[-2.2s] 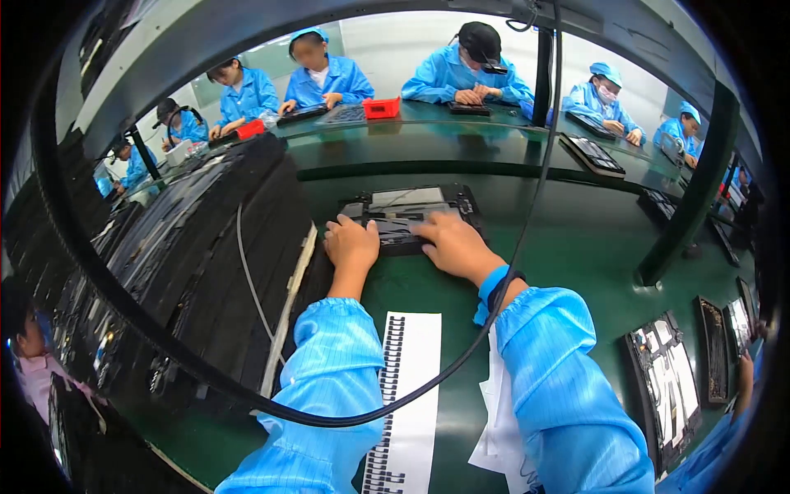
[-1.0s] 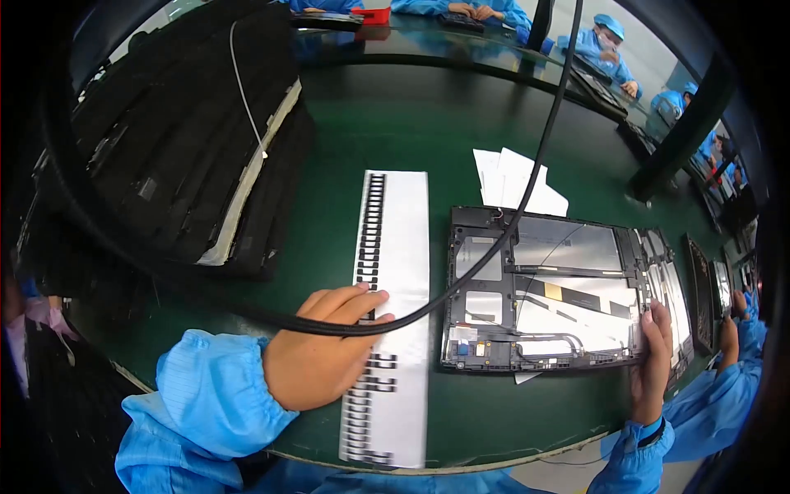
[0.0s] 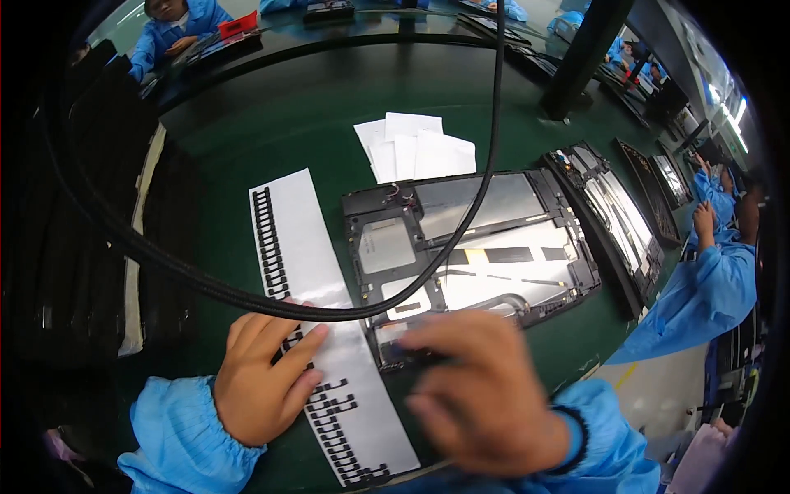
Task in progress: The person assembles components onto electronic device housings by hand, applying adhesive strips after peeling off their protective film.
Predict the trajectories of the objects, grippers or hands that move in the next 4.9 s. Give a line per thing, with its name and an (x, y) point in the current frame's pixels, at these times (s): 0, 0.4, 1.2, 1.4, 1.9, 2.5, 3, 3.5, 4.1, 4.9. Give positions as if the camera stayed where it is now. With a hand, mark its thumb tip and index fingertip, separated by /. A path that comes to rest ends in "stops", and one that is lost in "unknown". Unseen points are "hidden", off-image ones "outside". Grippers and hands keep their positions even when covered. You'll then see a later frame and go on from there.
black tablet housing with silver interior: (469, 257) (462, 252) (463, 254) (458, 255) (451, 251) (470, 262) (470, 262) (485, 244) (490, 241) (499, 234)
long white sheet of black adhesive strips: (323, 333) (308, 307) (308, 307) (308, 307) (308, 307) (327, 333) (310, 326) (305, 301) stops
left hand: (310, 378)/(320, 336) (412, 389)/(438, 367) (447, 383)/(465, 364) (445, 387)/(466, 369) (450, 386)/(474, 362) (319, 399)/(333, 370) (305, 406)/(323, 387) (495, 357)/(518, 337) (522, 354)/(538, 336) (531, 351)/(545, 326)
right hand: (424, 404)/(432, 390) (506, 352)/(513, 339) (525, 345)/(530, 329) (509, 359)/(516, 338) (511, 346)/(513, 330) (358, 416)/(362, 412) (553, 372)/(556, 363) (568, 316)/(571, 312) (566, 320)/(570, 316) (566, 329)/(569, 310)

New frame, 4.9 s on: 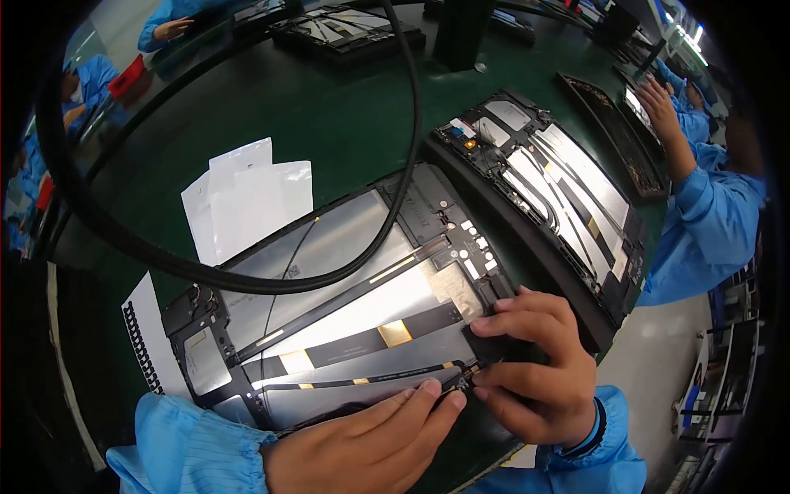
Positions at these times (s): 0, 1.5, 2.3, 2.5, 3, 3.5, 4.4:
stack of black housings on foam trays: (56, 364) (56, 364) (56, 364) (56, 364) (56, 364) (57, 305) (48, 237)

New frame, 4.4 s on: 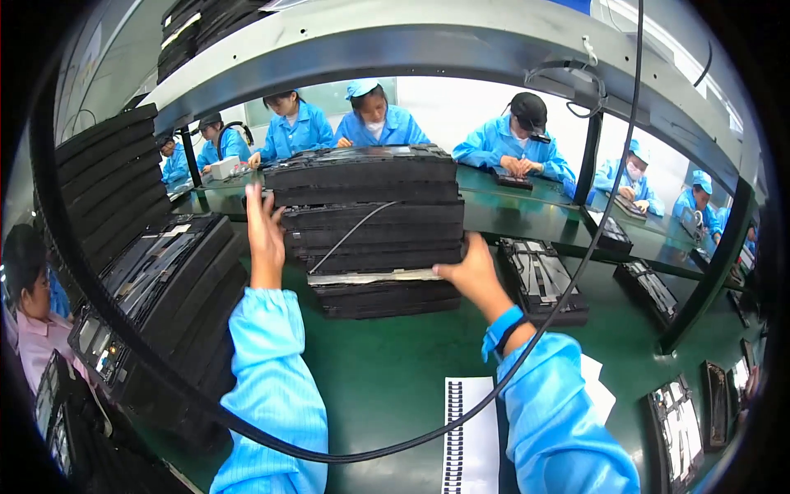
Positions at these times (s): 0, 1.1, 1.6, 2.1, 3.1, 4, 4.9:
black tablet housing with silver interior: (360, 161) (320, 158) (333, 164) (333, 164) hidden hidden hidden
stack of black housings on foam trays: (368, 235) (331, 226) (324, 221) (324, 221) (324, 221) hidden hidden
black tablet housing with silver interior: (541, 278) (541, 278) (501, 271) (522, 257) (576, 459) stops
long white sheet of black adhesive strips: (470, 438) (470, 438) (470, 438) (470, 438) (476, 479) (470, 470) (470, 470)
left hand: (247, 187)/(264, 184) (262, 170)/(243, 170) (476, 288)/(454, 289) (541, 276)/(536, 277) outside outside outside
right hand: (432, 269)/(462, 237) (395, 211)/(411, 166) (528, 291)/(542, 298) (571, 253)/(578, 250) outside outside outside

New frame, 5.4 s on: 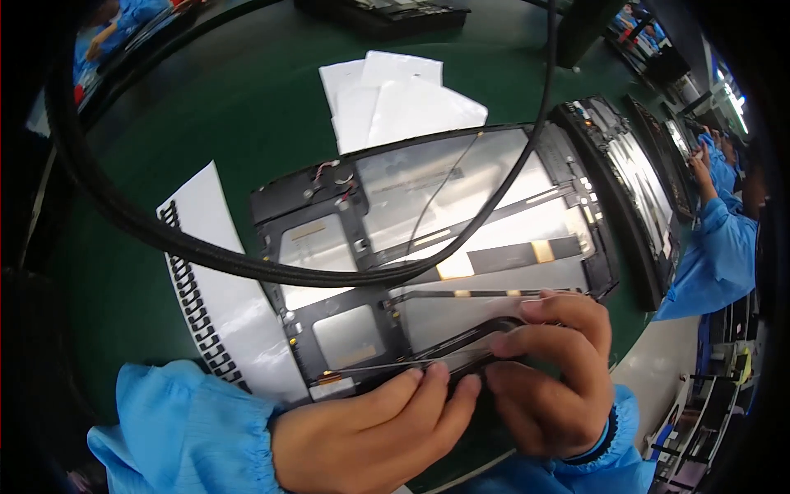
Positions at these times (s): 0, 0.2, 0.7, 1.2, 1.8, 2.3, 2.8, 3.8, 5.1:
black tablet housing with silver interior: (432, 257) (417, 258) (446, 288) (464, 270) (488, 239) (503, 220) (492, 220) (477, 227) (116, 267)
long white sheet of black adhesive strips: (241, 321) (241, 321) (276, 355) (244, 335) (184, 234) stops
left hand: (421, 432)/(440, 400) (424, 441)/(447, 402) (296, 453)/(308, 431) (315, 467)/(341, 454) (481, 442)/(510, 403) (577, 368)/(583, 332) (524, 374)/(541, 347) (529, 381)/(552, 352) (116, 355)/(105, 347)
right hand: (503, 391)/(507, 367) (505, 385)/(511, 360) (344, 460)/(344, 454) (620, 330)/(624, 323) (585, 339)/(587, 327) (591, 329)/(593, 317) (595, 334)/(604, 313) (590, 335)/(601, 323) (129, 122)/(144, 109)

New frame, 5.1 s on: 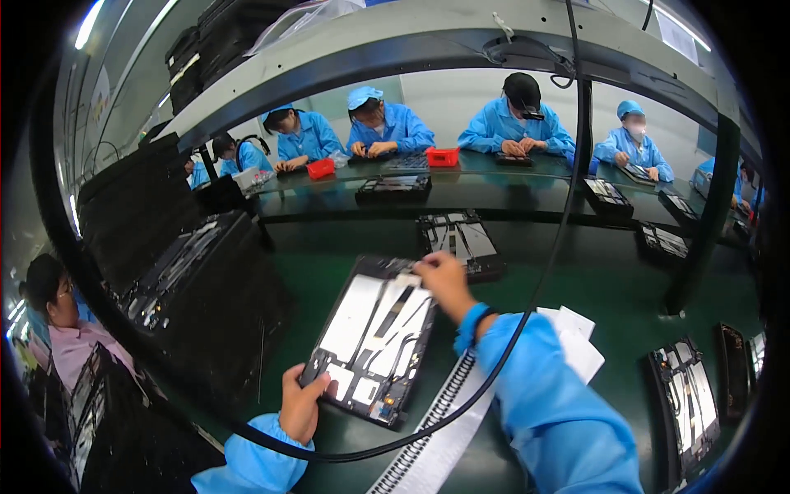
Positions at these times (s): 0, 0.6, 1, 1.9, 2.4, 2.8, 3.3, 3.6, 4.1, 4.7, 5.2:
black tablet housing with silver interior: (373, 340) (346, 327) stops
black tablet housing with silver interior: (458, 242) (454, 242) (461, 239) (565, 391) (513, 376) (513, 376) (513, 376) (513, 376) (543, 386) (542, 395) (542, 401)
long white sheet of black adhesive strips: (438, 426) (438, 426) (438, 426) (452, 447) (455, 437) (456, 441) (448, 440) (442, 395) stops
left hand: (326, 376)/(308, 364) (396, 268)/(386, 258) (450, 235)/(445, 241) (429, 488)/(446, 460) (442, 406)/(440, 369) (443, 405)/(441, 364) (439, 398)/(437, 363) (442, 441)/(466, 420) (484, 465)/(505, 457) (488, 465)/(504, 460) (497, 465)/(512, 462)
right hand: (415, 265)/(424, 262) (473, 242)/(478, 243) (486, 234)/(512, 226) (643, 368)/(639, 359) (464, 343)/(469, 344) (439, 336)/(452, 333) (450, 324)/(464, 322) (623, 390)/(622, 397) (547, 456)/(553, 455) (546, 453)/(554, 449) (561, 453)/(565, 444)

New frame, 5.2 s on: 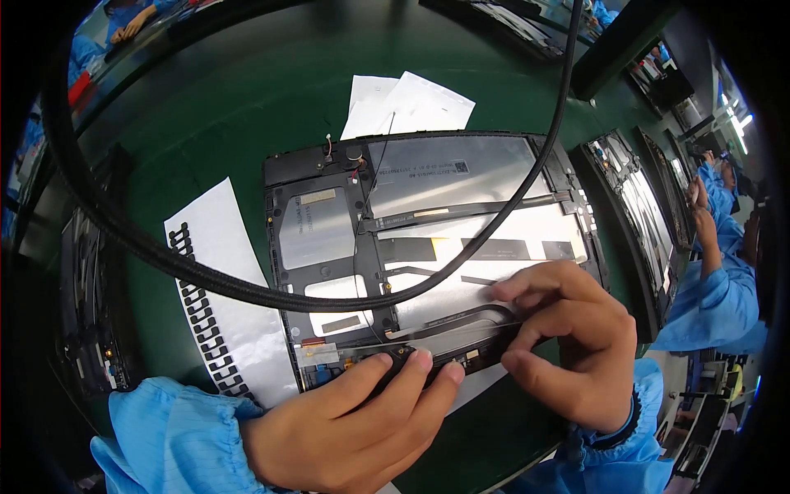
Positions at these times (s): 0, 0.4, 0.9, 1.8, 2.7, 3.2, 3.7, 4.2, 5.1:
black tablet housing with silver interior: (430, 253) (431, 253) (439, 226) (439, 226) (416, 241) (412, 242) (410, 246) (414, 247) (416, 225)
long white sheet of black adhesive strips: (237, 327) (237, 327) (237, 327) (285, 376) (221, 265) stops
left hand: (408, 413)/(429, 396) (406, 416)/(427, 398) (371, 444)/(405, 428) outside/(361, 482) (476, 380)/(499, 360) (475, 380)/(500, 361) (508, 386)/(524, 358) (515, 386)/(533, 354) (461, 367)/(501, 332)
right hand: (515, 364)/(518, 348) (493, 377)/(497, 357) (499, 395)/(498, 392) outside (572, 332)/(576, 325) (570, 335)/(573, 325) (576, 330)/(580, 316) (565, 340)/(577, 322) (581, 325)/(599, 309)

